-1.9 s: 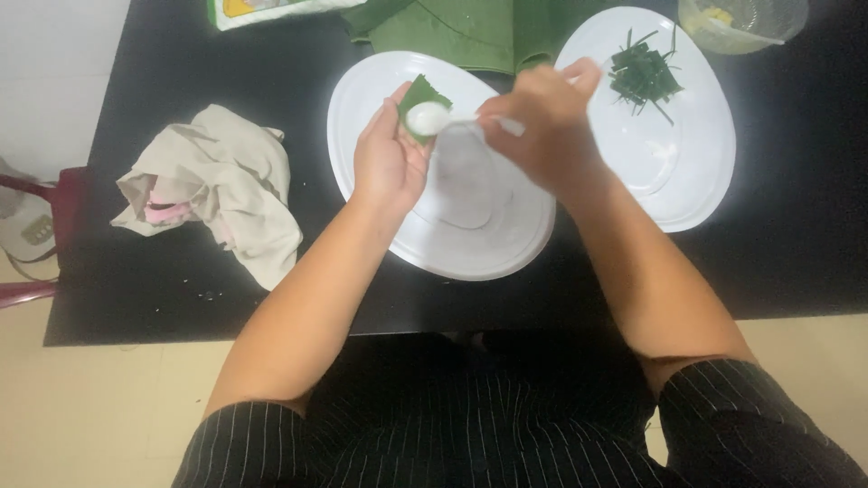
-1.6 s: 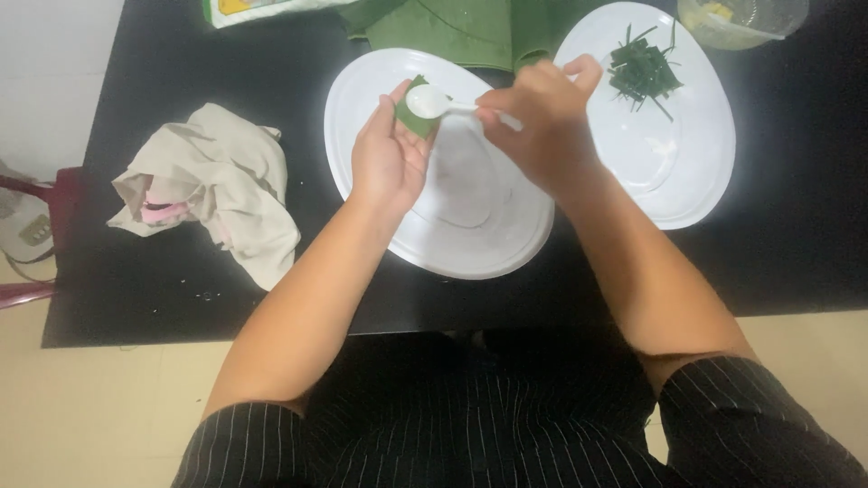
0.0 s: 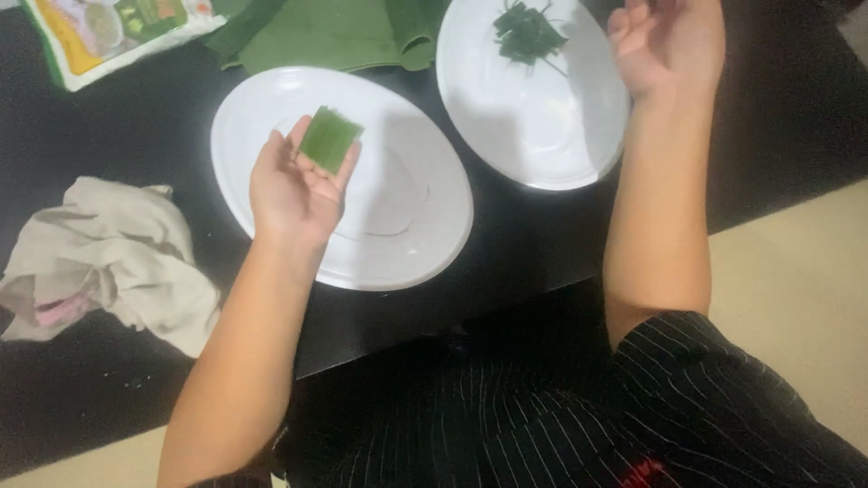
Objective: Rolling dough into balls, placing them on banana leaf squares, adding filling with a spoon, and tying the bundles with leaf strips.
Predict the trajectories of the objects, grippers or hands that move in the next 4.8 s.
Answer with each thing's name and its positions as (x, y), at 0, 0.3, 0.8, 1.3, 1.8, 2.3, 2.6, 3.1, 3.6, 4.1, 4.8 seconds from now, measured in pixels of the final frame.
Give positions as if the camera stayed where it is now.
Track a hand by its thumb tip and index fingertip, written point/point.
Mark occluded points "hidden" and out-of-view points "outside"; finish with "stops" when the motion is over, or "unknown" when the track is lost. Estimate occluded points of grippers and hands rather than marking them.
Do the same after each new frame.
small banana leaf square: (328, 140) (335, 142) (334, 144) (337, 146) (336, 146) (337, 153) (346, 167) stops
white plastic spoon: hidden (690, 31) (605, 93) (599, 86) (591, 87) (577, 88) (560, 104) (567, 124) (519, 94) (320, 120) (526, 128)
small white dough piece: hidden hidden hidden hidden hidden hidden (547, 123) (542, 142) (484, 112) (299, 176) (314, 173)
left hand: (276, 137)/(307, 121) (268, 130)/(314, 123) (263, 129)/(314, 120) (265, 129)/(319, 119) (263, 128)/(316, 121) (273, 128)/(321, 126) (326, 129)/(347, 140) (303, 126)/(305, 104) (272, 130)/(337, 120) (208, 133)/(295, 98) (212, 137)/(296, 93)

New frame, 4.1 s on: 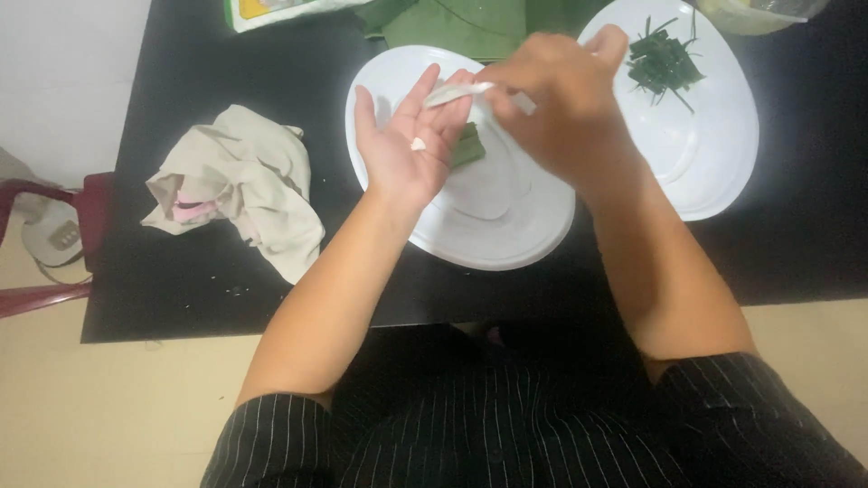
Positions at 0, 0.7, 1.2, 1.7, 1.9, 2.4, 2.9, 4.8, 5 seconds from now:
white plastic spoon: (477, 89) (660, 145) stops
small white dough piece: (418, 144) (435, 143) hidden hidden hidden hidden hidden hidden hidden
left hand: (359, 86)/(437, 71) (365, 89)/(444, 67) (416, 118)/(501, 99) (425, 114)/(470, 119) (451, 165)/(453, 106) (452, 121)/(512, 108) (416, 125)/(464, 119) (450, 121)/(512, 108) (407, 122)/(442, 82)
right hand: (504, 77)/(485, 89) (495, 123)/(502, 61) (432, 160)/(432, 76) (478, 112)/(489, 35) (492, 103)/(482, 30) (484, 124)/(486, 71) (471, 143)/(456, 124) (477, 113)/(468, 80) (461, 140)/(434, 100)

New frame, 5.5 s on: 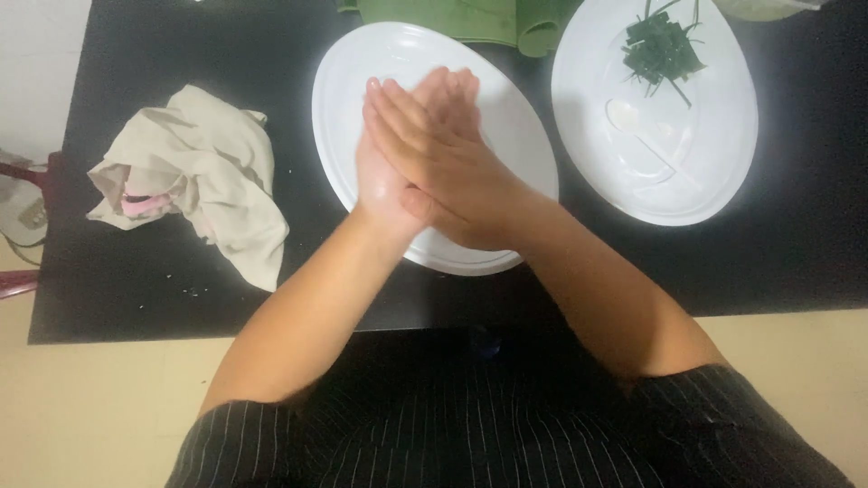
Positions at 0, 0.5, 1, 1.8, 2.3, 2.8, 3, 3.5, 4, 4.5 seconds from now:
small banana leaf square: hidden hidden hidden hidden (437, 138) (455, 147) (461, 146) (481, 126) (461, 123) (436, 112)
small white dough piece: hidden hidden hidden hidden hidden (462, 148) (466, 149) (489, 129) (467, 127) (444, 112)
left hand: (370, 91)/(442, 69) (403, 153)/(410, 95) (348, 88)/(435, 57) (359, 68)/(431, 44) (436, 160)/(422, 136) (437, 167)/(447, 112) (443, 165)/(453, 111) (451, 95)/(468, 98) (442, 119)/(468, 108) (402, 98)/(431, 93)
right hand: (465, 118)/(425, 77) (423, 129)/(403, 70) (430, 141)/(407, 69) (435, 126)/(442, 128) (457, 133)/(457, 139) (514, 116)/(498, 131) (482, 122)/(476, 138) (501, 100)/(495, 118) (623, 88)/(638, 91) (638, 104)/(632, 87)

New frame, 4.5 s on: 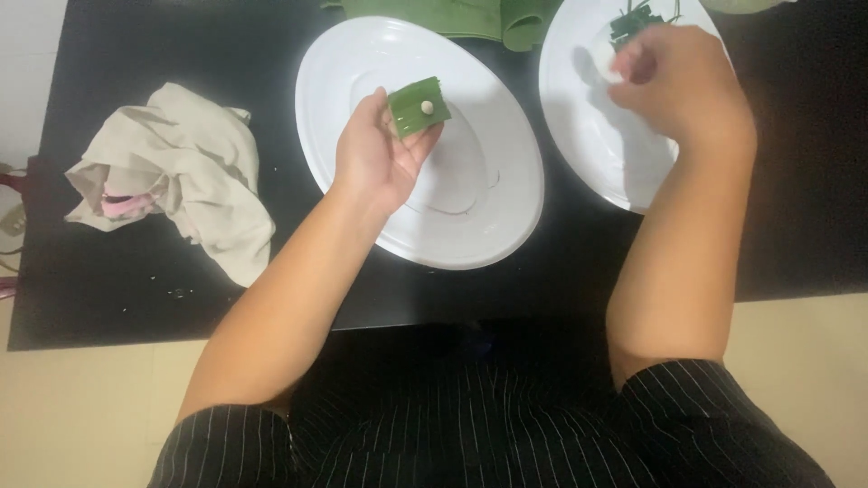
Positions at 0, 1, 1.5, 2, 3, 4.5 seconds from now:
small banana leaf square: (418, 107) (412, 89) (423, 86) (419, 95) (407, 98) (425, 104)
white plastic spoon: hidden (429, 98) (432, 97) (424, 115) (432, 116) (439, 118)
small white dough piece: (426, 107) (410, 99) (419, 100) (407, 115) hidden hidden
left hand: (383, 94)/(413, 88) (359, 84)/(410, 59) (400, 95)/(418, 71) (392, 99)/(413, 97) (376, 95)/(396, 85) (408, 99)/(426, 76)
right hand: (619, 96)/(612, 79) (443, 119)/(432, 108) (447, 113)/(435, 105) (437, 120)/(426, 114) (437, 131)/(433, 122) (460, 143)/(441, 124)

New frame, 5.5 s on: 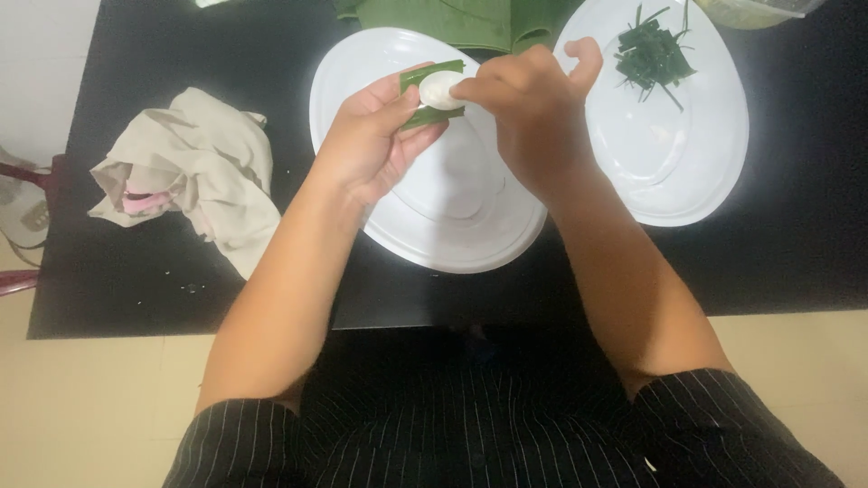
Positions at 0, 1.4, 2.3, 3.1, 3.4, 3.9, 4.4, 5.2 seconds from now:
left hand: (420, 89)/(436, 70) (427, 103)/(434, 66) (400, 88)/(426, 65) (395, 93)/(424, 81) (398, 93)/(426, 81) (406, 95)/(436, 80) (407, 98)/(425, 89) (421, 101)/(427, 63)
right hand: (515, 86)/(461, 92) (503, 82)/(458, 94) (493, 111)/(439, 99) (479, 99)/(457, 89) (477, 97)/(455, 94) (479, 95)/(455, 92) (471, 90)/(461, 89) (465, 88)/(460, 89)

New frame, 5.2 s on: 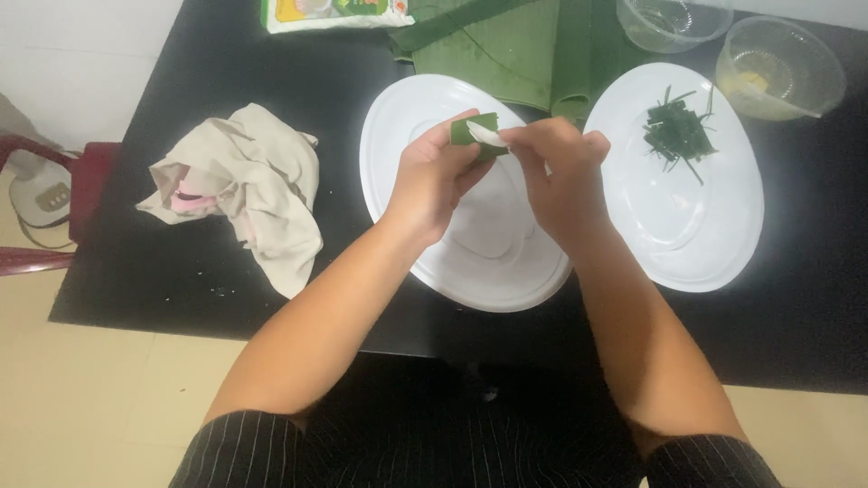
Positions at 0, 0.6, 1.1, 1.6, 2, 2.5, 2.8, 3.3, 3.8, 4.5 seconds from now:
small banana leaf square: (477, 137) (476, 141) (474, 140) (476, 139) (474, 141) (477, 148) (470, 151) (453, 147) stops
white plastic spoon: (498, 140) (498, 141) (497, 141) (498, 142) (498, 146) (501, 139) (512, 135) (487, 147) (485, 156) (637, 133)
small white dough piece: hidden hidden hidden hidden hidden (480, 144) (481, 142) (455, 140) (461, 142) (454, 142)
left hand: (470, 147)/(478, 114) (465, 142)/(477, 112) (465, 145)/(474, 112) (469, 145)/(476, 110) (472, 146)/(473, 114) (469, 143)/(478, 121) (470, 145)/(474, 123) (446, 128)/(467, 116) (450, 136)/(466, 126) (442, 145)/(460, 128)
right hand: (512, 141)/(507, 141) (509, 144)/(508, 146) (509, 143)/(510, 150) (513, 144)/(512, 150) (512, 145)/(509, 149) (520, 141)/(512, 139) (524, 136)/(518, 136) (510, 148)/(503, 151) (508, 153)/(506, 161) (667, 150)/(646, 140)

